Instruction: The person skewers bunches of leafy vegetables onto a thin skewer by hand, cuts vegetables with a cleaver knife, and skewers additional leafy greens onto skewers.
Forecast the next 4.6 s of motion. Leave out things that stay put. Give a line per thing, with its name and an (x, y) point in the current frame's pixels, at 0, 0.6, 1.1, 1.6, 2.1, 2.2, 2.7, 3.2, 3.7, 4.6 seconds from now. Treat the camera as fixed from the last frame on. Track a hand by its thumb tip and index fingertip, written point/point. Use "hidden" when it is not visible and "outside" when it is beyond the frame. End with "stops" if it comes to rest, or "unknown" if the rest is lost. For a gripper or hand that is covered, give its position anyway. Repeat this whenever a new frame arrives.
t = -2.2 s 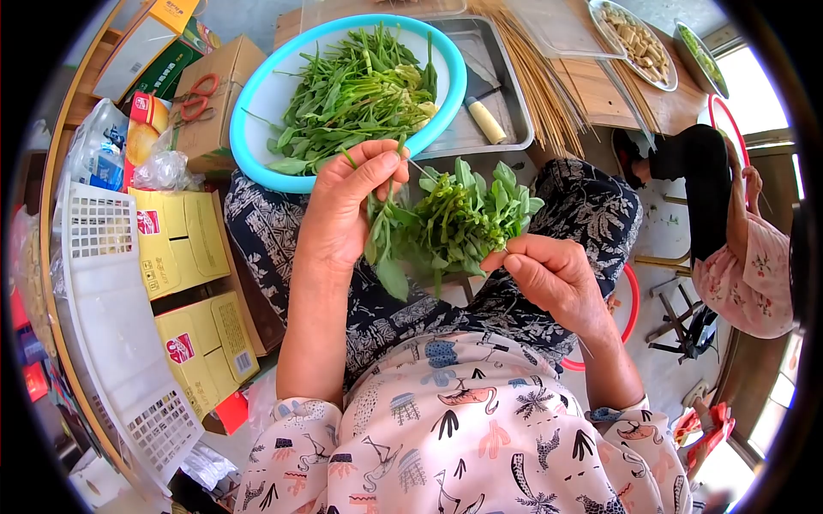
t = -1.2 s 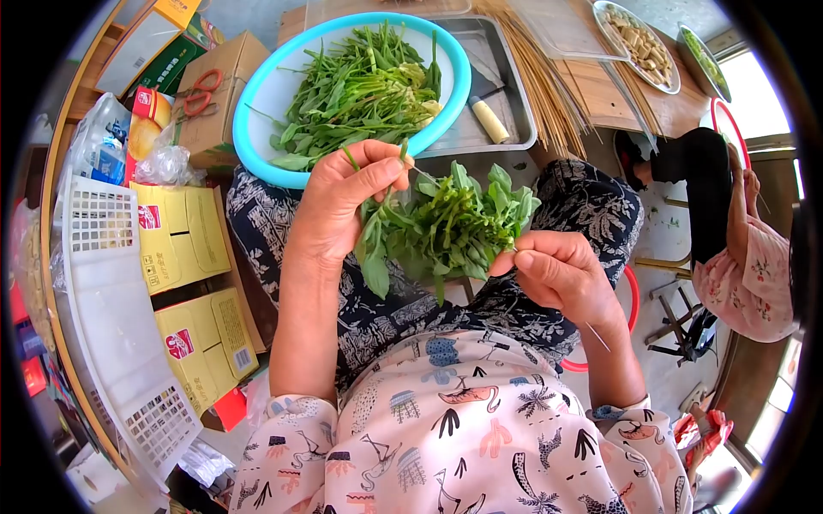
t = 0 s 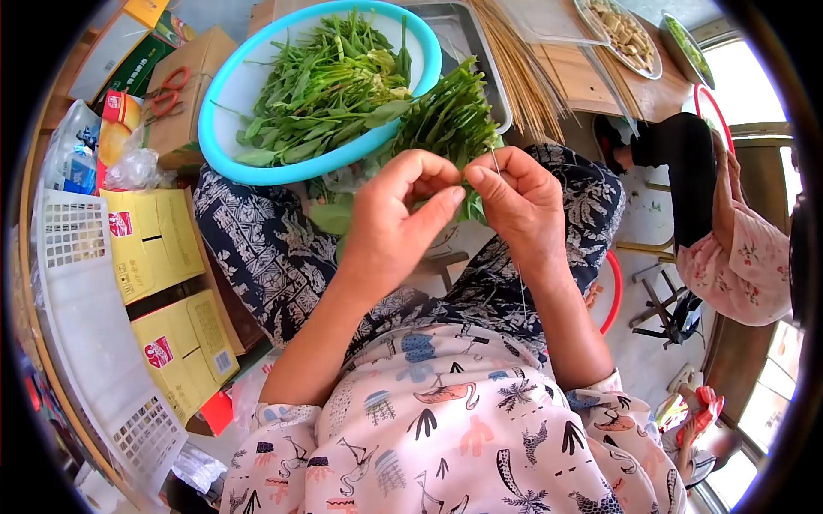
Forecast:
bunch of leafy greens on a thin skewer: (446, 128) (419, 204) (438, 193) (429, 200) (428, 209) (428, 209) (419, 205) (423, 194) (391, 192) (322, 119)
left hand: (459, 197)/(452, 181) (368, 133)/(376, 128) (362, 129)/(373, 124) (360, 134)/(371, 129) (365, 140)/(376, 139) (364, 140)/(377, 139) (393, 159)/(400, 145) (427, 128)/(441, 103) (391, 77)/(403, 61) (329, 18)/outside
right hand: (470, 171)/(468, 173) (484, 239)/(466, 246) (481, 244)/(465, 250) (484, 244)/(467, 253) (492, 244)/(473, 256) (493, 244)/(473, 256) (492, 230)/(467, 248) (542, 202)/(503, 232) (559, 200)/(507, 237) (490, 73)/(419, 106)

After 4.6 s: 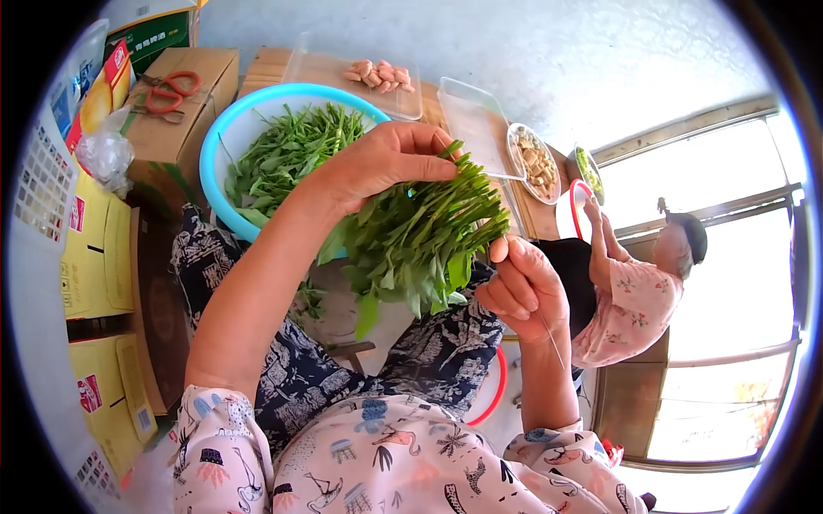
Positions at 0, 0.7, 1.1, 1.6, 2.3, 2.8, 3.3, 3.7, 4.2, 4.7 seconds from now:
bunch of leafy greens on a thin skewer: (419, 231) (399, 226) (396, 215) (425, 210) (493, 208) (463, 232) (460, 257) (451, 264) (338, 310) (335, 297)
left hand: (457, 174)/(461, 163) (438, 176)/(445, 164) (431, 178)/(440, 164) (432, 177)/(439, 154) (416, 125)/(421, 122) (463, 214)/(468, 192) (474, 236)/(479, 220) (466, 237)/(465, 223) (287, 226)/(290, 232) (294, 217)/(296, 215)
right hand: (522, 242)/(500, 253) (502, 226)/(479, 240) (499, 217)/(474, 231) (541, 220)/(517, 230) (547, 250)/(528, 250) (541, 271)/(520, 277) (525, 228)/(507, 233) (479, 245)/(467, 246) (433, 231)/(437, 219) (410, 219)/(418, 210)

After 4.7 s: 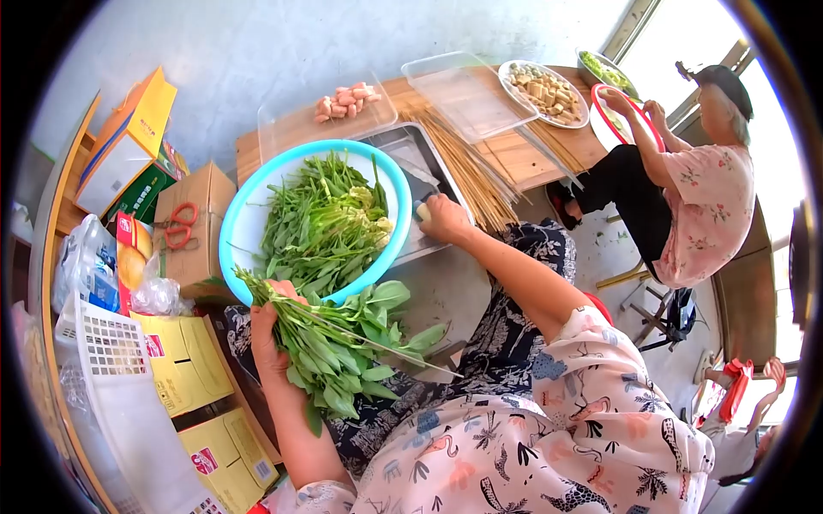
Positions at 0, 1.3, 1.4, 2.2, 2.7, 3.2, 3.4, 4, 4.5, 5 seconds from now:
bunch of leafy greens on a thin skewer: (334, 344) (334, 343) (334, 340) (352, 320) (357, 325) (369, 335) (360, 342) (334, 342) (329, 359) (299, 374)
cleaver with a pale handle: (419, 195) (353, 207) stops
empty clear plastic container: (468, 96) (468, 96) (468, 96) (469, 94) (487, 94) (640, 232) (670, 291) (625, 338) (543, 399) (543, 399)
left hand: (270, 301)/(279, 295) (290, 299)/(296, 288) (292, 300)/(299, 279) (284, 282)/(296, 291) (288, 281)/(300, 287) (306, 293)/(308, 290) (294, 299)/(302, 289) (257, 300)/(267, 277) (250, 322)/(260, 301) (227, 344)/(242, 331)
right hand: (427, 221)/(433, 208) (375, 231)/(377, 217) (375, 238)/(373, 221) (482, 130)/(482, 135) (524, 143)/(520, 146) (643, 292)/(639, 293) (633, 350)/(627, 348) (565, 392)/(562, 391) (573, 393)/(568, 396) (526, 258)/(514, 254)

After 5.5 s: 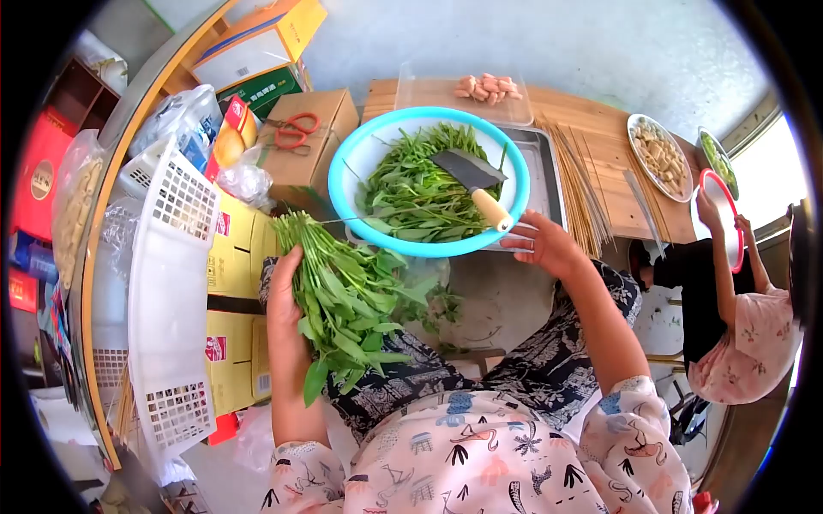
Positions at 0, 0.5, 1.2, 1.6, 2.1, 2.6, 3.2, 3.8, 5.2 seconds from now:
bunch of leafy greens on a thin skewer: (337, 293) (341, 300) (316, 281) (308, 306) (287, 318) (286, 321) (295, 282) (300, 238) (337, 227)
blue-rimmed basin of greens: (428, 181) (429, 182) (522, 195) (480, 181) (450, 192) (305, 118) (295, 119) (297, 119) (458, 188)
left hand: (294, 248)/(311, 248) (297, 256)/(314, 255) (283, 231)/(296, 226) (270, 261)/(282, 249) (251, 270)/(265, 266) (259, 288)/(279, 283) (278, 247)/(288, 231) (275, 197)/(286, 187) (310, 173)/(319, 158)
right hand: (530, 211)/(514, 216) (500, 203)/(498, 208) (596, 257)/(586, 242) (562, 240)/(552, 230) (531, 242)/(522, 233) (361, 129)/(366, 132) (343, 128)/(346, 135) (352, 130)/(358, 135) (569, 216)/(563, 214)

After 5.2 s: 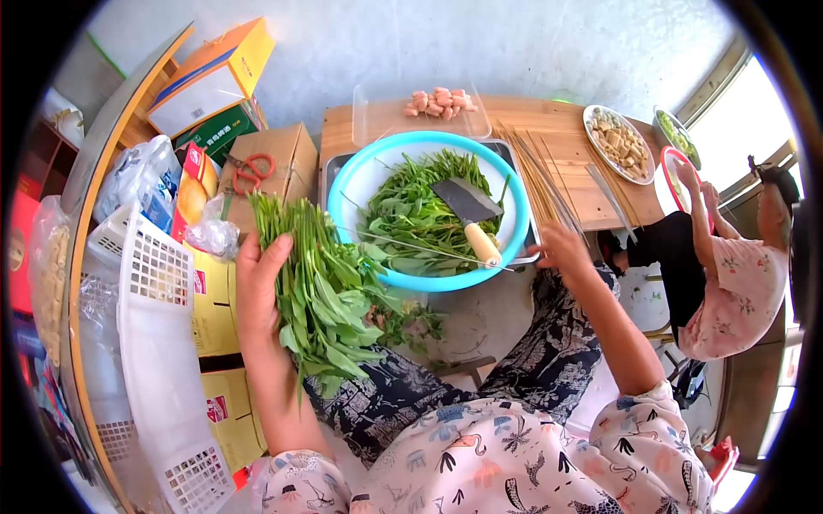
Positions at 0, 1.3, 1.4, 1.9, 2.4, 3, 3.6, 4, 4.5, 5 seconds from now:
bunch of leafy greens on a thin skewer: (321, 289) (314, 105) (307, 120) (306, 121) (412, 44) (400, 105) (393, 105) stops
cleaver with a pale handle: (469, 212) (469, 212) (469, 212) (469, 212) (469, 212) (469, 212) (469, 212) (461, 212) (545, 192) (593, 189)
left hand: (285, 235)/(289, 215) (287, 171)/(304, 162) (290, 168)/(307, 157) (308, 177)/(322, 174) (311, 178)/(326, 175) (311, 180)/(328, 179) (304, 182)/(318, 178) (322, 181)/(333, 177) (347, 186)/(357, 184) (366, 183)/(372, 183)
right hand: (540, 228)/(533, 226) (297, 133)/(291, 137) (295, 144)/(291, 147) (332, 108)/(324, 114) (389, 67)/(385, 67) (354, 122)/(355, 129) (386, 119)/(383, 117) (468, 245)/(479, 223) (586, 222)/(566, 212) (597, 216)/(601, 207)

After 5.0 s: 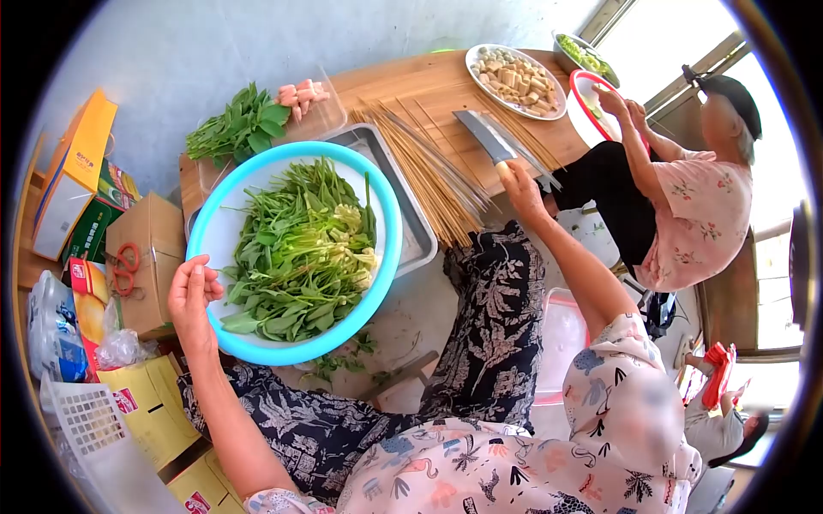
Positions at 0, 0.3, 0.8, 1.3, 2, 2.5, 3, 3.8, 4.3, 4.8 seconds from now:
cleaver with a pale handle: (491, 144) (480, 142) (471, 130) stops
thin bare skewer: hidden hidden hidden hidden hidden hidden hidden (421, 150) (430, 146) (475, 117)
left hand: (196, 265)/(206, 258) (211, 253)/(220, 247) (203, 256)/(210, 249) (178, 275)/(185, 266) (171, 270)/(177, 261) (200, 253)/(206, 246) (207, 253)/(213, 245) (218, 259)/(223, 254) (235, 318)/(238, 308) (246, 380)/(246, 369)
right hand: (502, 178)/(505, 165) (492, 175)/(496, 161) (475, 165)/(476, 153) (481, 262)/(474, 250) (452, 178)/(452, 179) (473, 172)/(474, 173) (460, 176)/(462, 175) (455, 181)/(455, 183) (459, 177)/(458, 178) (473, 176)/(469, 175)

